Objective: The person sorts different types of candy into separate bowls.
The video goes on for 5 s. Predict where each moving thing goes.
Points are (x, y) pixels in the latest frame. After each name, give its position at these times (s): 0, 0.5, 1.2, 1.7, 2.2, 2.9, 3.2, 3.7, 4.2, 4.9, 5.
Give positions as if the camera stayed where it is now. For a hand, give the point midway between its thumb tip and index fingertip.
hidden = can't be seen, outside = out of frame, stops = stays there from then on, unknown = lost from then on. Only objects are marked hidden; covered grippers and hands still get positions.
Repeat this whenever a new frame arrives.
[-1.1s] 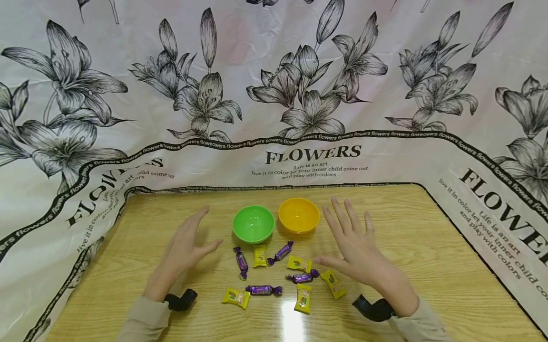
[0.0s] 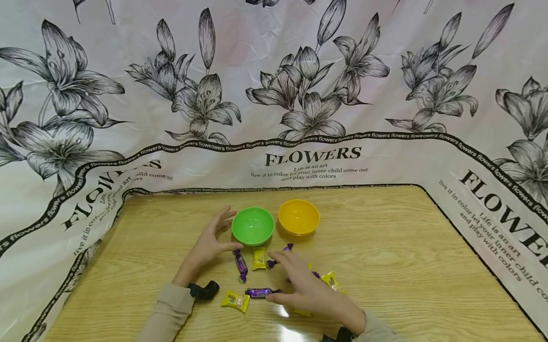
purple wrapped candy: (261, 293) (261, 293) (262, 293) (261, 291) (260, 271) (250, 226) stops
right hand: (271, 271) (266, 288) (267, 291) (267, 292) (267, 273) (255, 228) (256, 226) (259, 228) (253, 227) (246, 253) (246, 258)

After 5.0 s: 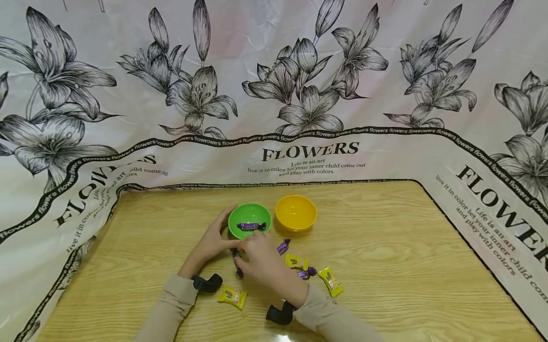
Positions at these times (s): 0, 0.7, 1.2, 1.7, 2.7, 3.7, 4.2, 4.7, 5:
purple wrapped candy: (237, 264) (236, 261) (235, 260) (238, 269) (243, 237) (247, 233) stops
right hand: (243, 255) (239, 261) (242, 264) (247, 272) (251, 238) (258, 230) (256, 230) (261, 225) (274, 228)

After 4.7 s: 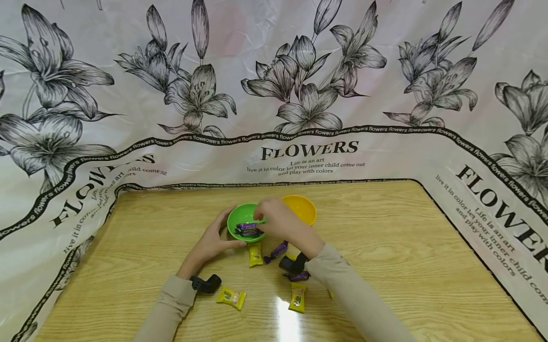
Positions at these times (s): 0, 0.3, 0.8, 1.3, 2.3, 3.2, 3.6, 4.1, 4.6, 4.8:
purple wrapped candy: (277, 251) (277, 251) (277, 251) (276, 252) (274, 245) (254, 221) (249, 222) stops
right hand: (260, 224) (273, 227) (281, 242) (286, 248) (287, 245) (256, 223) (252, 223) (255, 224) stops

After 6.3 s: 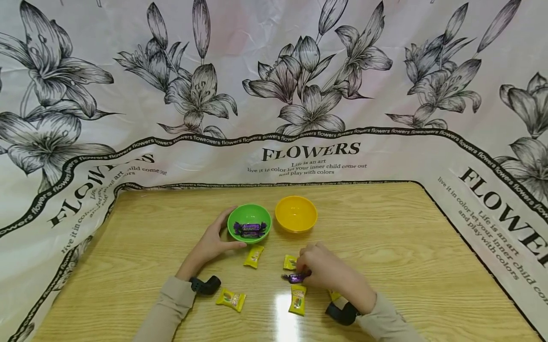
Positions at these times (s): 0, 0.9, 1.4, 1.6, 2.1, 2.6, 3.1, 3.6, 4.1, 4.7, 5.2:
purple wrapped candy: (297, 278) (295, 275) (286, 255) (276, 242) (252, 222) (246, 222) (245, 225) stops
right hand: (304, 277) (304, 275) (292, 255) (283, 243) (258, 222) (254, 220) (255, 220) (252, 218) (260, 213) (270, 229) (266, 254)

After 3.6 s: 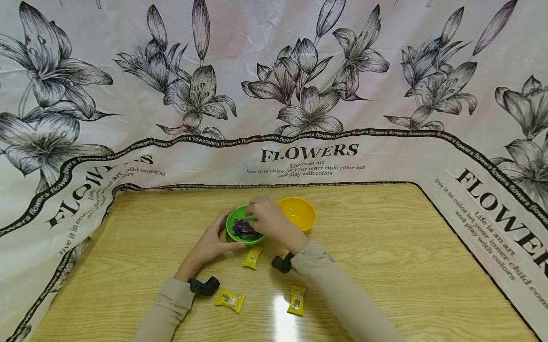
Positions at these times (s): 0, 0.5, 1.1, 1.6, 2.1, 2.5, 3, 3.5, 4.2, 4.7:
yellow candy packet: (252, 257) (252, 257) (252, 257) (252, 257) (249, 260) (249, 261) (258, 272) (264, 276) (270, 275) (285, 240)
left hand: (245, 225) (244, 225) (243, 225) (242, 224) (247, 216) (265, 215) (286, 215) (292, 211) stops
right hand: (251, 218) (259, 213) (270, 229) (266, 254) (260, 267) (260, 267) (267, 274) (268, 279) (276, 276) (290, 242)

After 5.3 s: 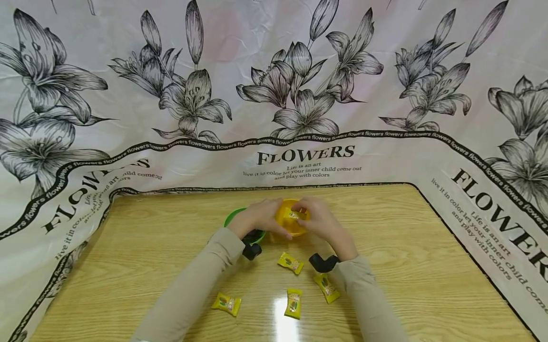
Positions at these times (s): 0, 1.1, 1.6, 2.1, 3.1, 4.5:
yellow candy packet: (227, 303) (227, 303) (227, 303) (227, 303) (219, 303) (241, 291)
right hand: (299, 215) (292, 220) (283, 217) (256, 255) (233, 307) (250, 293)

